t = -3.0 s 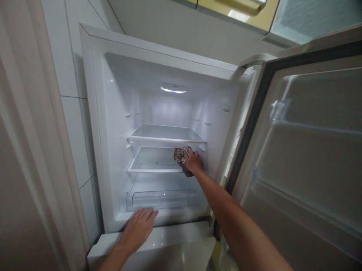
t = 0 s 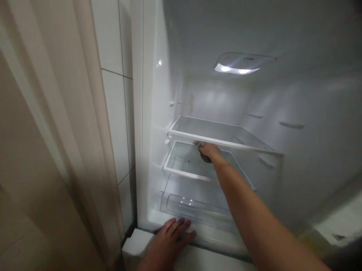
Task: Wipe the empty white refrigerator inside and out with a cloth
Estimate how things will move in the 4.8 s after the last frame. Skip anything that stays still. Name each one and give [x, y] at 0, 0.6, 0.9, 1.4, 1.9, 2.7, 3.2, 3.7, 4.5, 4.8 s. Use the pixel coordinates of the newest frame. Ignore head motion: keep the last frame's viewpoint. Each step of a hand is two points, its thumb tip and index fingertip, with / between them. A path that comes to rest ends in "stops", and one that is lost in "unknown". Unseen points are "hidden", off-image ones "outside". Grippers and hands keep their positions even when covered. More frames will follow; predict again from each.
brown patterned cloth: [203, 151] [177, 150] [174, 164] [237, 176] [247, 170] [230, 156] [197, 138] [179, 138] [181, 176] [244, 174]
left hand: outside/[196, 233] [176, 262]/[194, 232] outside/[193, 231] [186, 268]/[195, 237] [185, 270]/[195, 236] outside/[193, 233] [183, 244]/[191, 235] [185, 235]/[192, 233] [175, 232]/[192, 231] [177, 240]/[194, 232]
right hand: [203, 148]/[206, 148] [176, 141]/[177, 139] [170, 162]/[172, 153] [218, 174]/[220, 170] [228, 169]/[229, 164] [221, 147]/[224, 145] [199, 130]/[203, 128] [179, 132]/[180, 125] [179, 177]/[177, 169] [239, 163]/[235, 165]

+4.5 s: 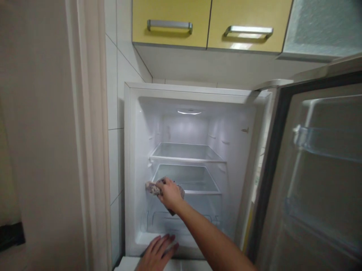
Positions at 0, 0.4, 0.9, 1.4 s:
brown patterned cloth: [163, 192] [212, 182] [207, 171] [171, 168]
left hand: [161, 251]/[176, 245] [163, 259]/[177, 243] [170, 254]/[178, 245] [170, 259]/[177, 247]
right hand: [161, 194]/[159, 187] [207, 174]/[206, 176] [198, 165]/[199, 164] [165, 168]/[165, 166]

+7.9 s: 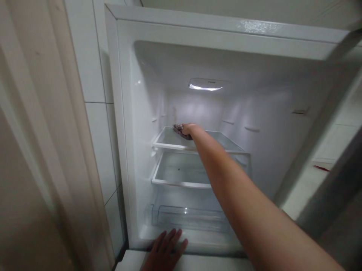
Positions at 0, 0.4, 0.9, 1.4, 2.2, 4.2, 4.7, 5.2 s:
brown patterned cloth: hidden [181, 139] hidden hidden [189, 139] hidden [172, 126] [164, 126]
left hand: [173, 254]/[186, 242] [175, 270]/[184, 239] outside/[181, 249] [168, 261]/[180, 254] outside/[178, 253] outside/[180, 255] unknown

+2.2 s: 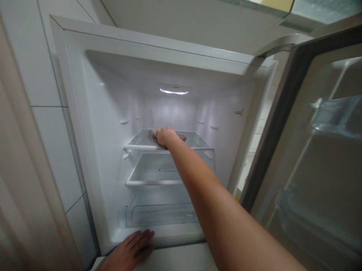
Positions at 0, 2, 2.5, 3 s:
brown patterned cloth: [163, 139] hidden [148, 128] [137, 127]

